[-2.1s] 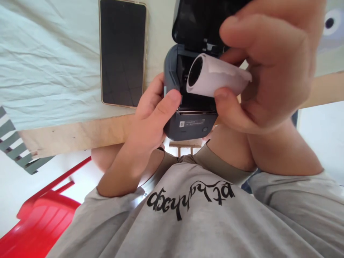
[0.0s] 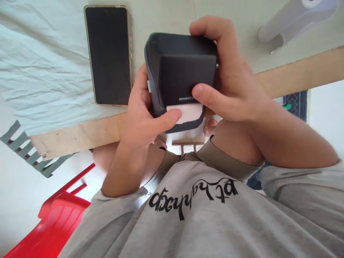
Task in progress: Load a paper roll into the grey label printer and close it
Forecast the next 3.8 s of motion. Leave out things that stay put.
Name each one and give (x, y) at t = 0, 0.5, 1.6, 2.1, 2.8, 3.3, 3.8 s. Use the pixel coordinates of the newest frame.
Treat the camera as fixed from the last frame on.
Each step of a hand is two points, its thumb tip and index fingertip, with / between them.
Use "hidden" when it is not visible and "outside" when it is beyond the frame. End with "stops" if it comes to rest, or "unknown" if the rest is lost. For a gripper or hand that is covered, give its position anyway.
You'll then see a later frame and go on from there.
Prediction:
grey label printer: (181, 81) (178, 83) (180, 81) (175, 79) (174, 80) (181, 83) (187, 86)
white paper roll with wide black core: (187, 113) (181, 116) (183, 112) (181, 110) (179, 110) hidden hidden
left hand: (178, 116)/(166, 66) (167, 96)/(166, 69) (140, 67)/(165, 74) unknown
right hand: (195, 91)/(190, 35) (186, 99)/(185, 46) (209, 100)/(204, 42) (216, 90)/(200, 37) (222, 98)/(200, 38) unknown

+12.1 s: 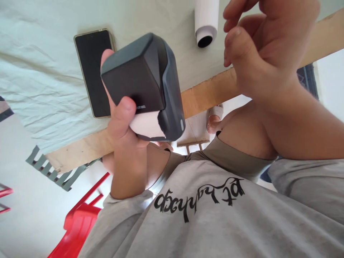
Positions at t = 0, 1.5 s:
white paper roll with wide black core: (206, 23) (209, 62)
right hand: (245, 32)/(220, 18) (213, 78)/(209, 55)

